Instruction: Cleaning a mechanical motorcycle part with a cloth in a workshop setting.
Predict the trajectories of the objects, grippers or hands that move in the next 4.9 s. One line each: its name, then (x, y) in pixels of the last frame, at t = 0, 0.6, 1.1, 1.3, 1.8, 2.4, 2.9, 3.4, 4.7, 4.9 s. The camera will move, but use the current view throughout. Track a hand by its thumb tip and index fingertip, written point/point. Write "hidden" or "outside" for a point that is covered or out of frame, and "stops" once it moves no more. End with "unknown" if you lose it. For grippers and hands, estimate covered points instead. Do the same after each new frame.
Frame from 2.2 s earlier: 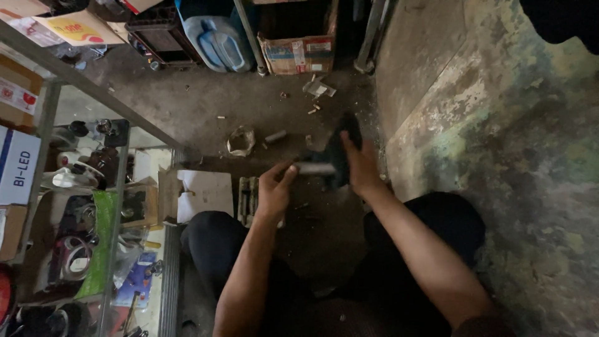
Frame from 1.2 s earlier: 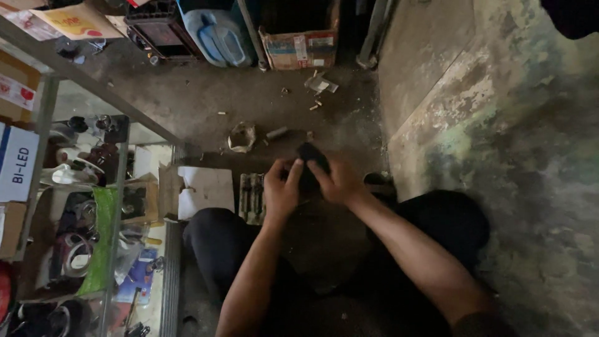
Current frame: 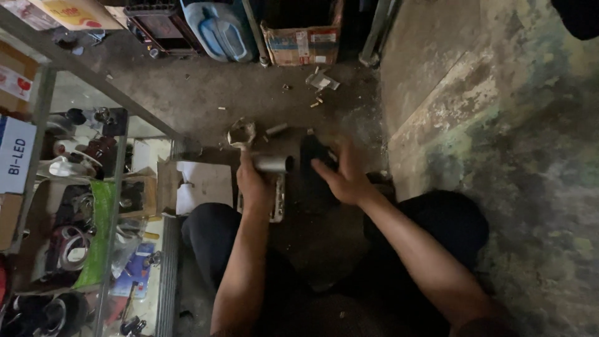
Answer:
silver metal tube: (271, 164) (281, 166) (279, 167) (280, 168) (278, 172) (291, 162) (288, 173) (265, 164) (320, 174) (329, 170)
dark cleaning cloth: (316, 170) (316, 183) (315, 186) (313, 185) (311, 200) (322, 201) (308, 197) (319, 177) (335, 160) (343, 155)
left hand: (255, 151)/(257, 149) (254, 151)/(262, 168) (255, 152)/(263, 166) (254, 148)/(268, 167) (255, 148)/(266, 168) (275, 160)/(274, 152) (279, 157)/(278, 161) (250, 152)/(260, 151) (319, 173)/(310, 165) (337, 186)/(319, 163)
right hand: (318, 159)/(331, 131) (309, 174)/(309, 158) (303, 186)/(308, 166) (303, 186)/(304, 169) (295, 207)/(296, 176) (314, 174)/(302, 170) (303, 199)/(299, 184) (315, 175)/(314, 165) (346, 146)/(331, 132) (362, 141)/(340, 128)

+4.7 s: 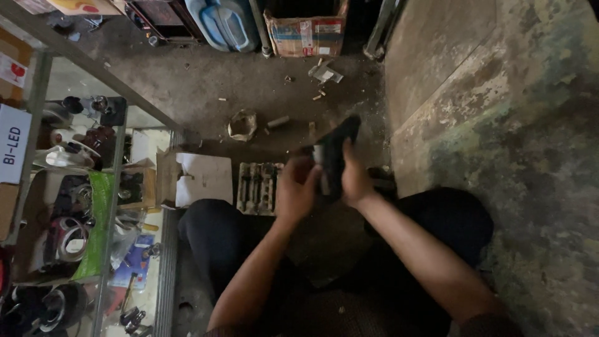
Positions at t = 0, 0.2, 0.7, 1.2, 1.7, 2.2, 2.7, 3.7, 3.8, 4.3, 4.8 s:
silver metal tube: (320, 168) (329, 164) (328, 153) (336, 151) (352, 157) (339, 180) (324, 178) (294, 174) (297, 174) (308, 166) (321, 155)
dark cleaning cloth: (335, 154) (344, 149) (343, 155) (346, 155) (364, 143) (349, 151) (303, 156) (268, 159) (273, 160) (292, 172) (274, 156)
left hand: (319, 168)/(310, 159) (337, 181)/(319, 157) (331, 174)/(316, 159) (325, 168)/(325, 166) (342, 176)/(337, 174) (312, 163)/(308, 145) (280, 154)/(296, 143) (240, 143)/(262, 139) (248, 141)/(259, 142) (280, 147)/(280, 150) (246, 141)/(275, 133)
right hand: (347, 139)/(331, 125) (363, 135)/(341, 121) (357, 140)/(328, 137) (366, 140)/(345, 132) (387, 121)/(358, 122) (367, 132)/(340, 137) (314, 161)/(320, 146) (297, 187)/(298, 165) (299, 187)/(299, 164) (313, 189)/(307, 172) (318, 168)/(318, 154)

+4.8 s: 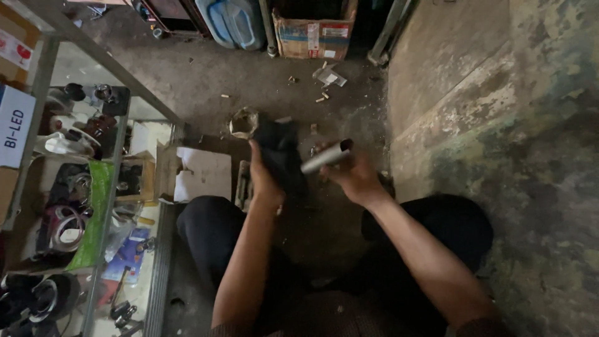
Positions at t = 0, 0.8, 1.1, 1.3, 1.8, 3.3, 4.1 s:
silver metal tube: (326, 156) (335, 144) (322, 156) (331, 149) (321, 157) (283, 163) (335, 154)
dark cleaning cloth: (278, 155) (294, 167) (297, 169) (292, 162) (293, 162) (270, 195) (302, 163)
left hand: (251, 140)/(280, 133) (262, 153)/(282, 146) (269, 151)/(298, 141) (258, 153)/(292, 141) (280, 155)/(285, 147) (239, 167)/(259, 165) (293, 153)/(294, 147)
right hand: (322, 169)/(322, 155) (327, 152)/(332, 141) (316, 167)/(323, 147) (322, 160)/(328, 144) (315, 163)/(314, 159) (285, 172)/(276, 162) (337, 160)/(338, 135)

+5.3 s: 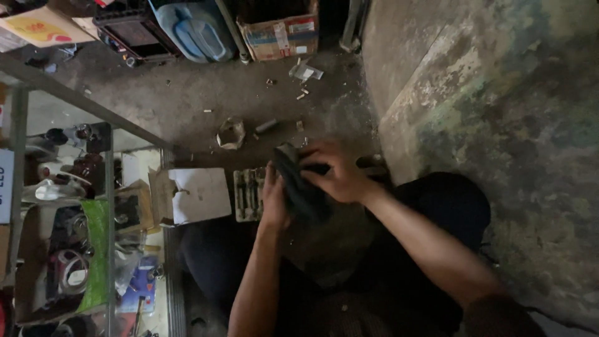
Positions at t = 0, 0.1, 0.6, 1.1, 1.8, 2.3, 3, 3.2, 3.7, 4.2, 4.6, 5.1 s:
silver metal tube: (294, 161) (283, 160) (293, 158) (288, 156) (277, 158) (285, 172) (286, 155) (278, 153) (291, 155) (305, 159) (310, 161) (303, 168)
dark cleaning cloth: (299, 189) (294, 186) (296, 181) (296, 182) (294, 187) (299, 196) (297, 182) (293, 177) (297, 168) (292, 173) (288, 179) (281, 189)
left hand: (281, 172)/(275, 158) (268, 169)/(275, 158) (280, 170)/(276, 157) (282, 171)/(277, 162) (271, 170)/(271, 162) (289, 191)/(287, 177) (290, 178)/(290, 170) (289, 170)/(286, 159) (302, 177)/(286, 152) (302, 184)/(281, 159) (295, 178)/(288, 173) (267, 158)/(288, 163)
right hand: (306, 169)/(305, 162) (314, 156)/(308, 152) (302, 165)/(303, 152) (303, 159)/(307, 173) (294, 181)/(286, 177) (308, 201)/(294, 185) (308, 179)/(299, 174) (307, 165)/(305, 162) (302, 159)/(301, 141) (311, 167)/(303, 148) (311, 173)/(304, 152) (308, 178)/(298, 157)

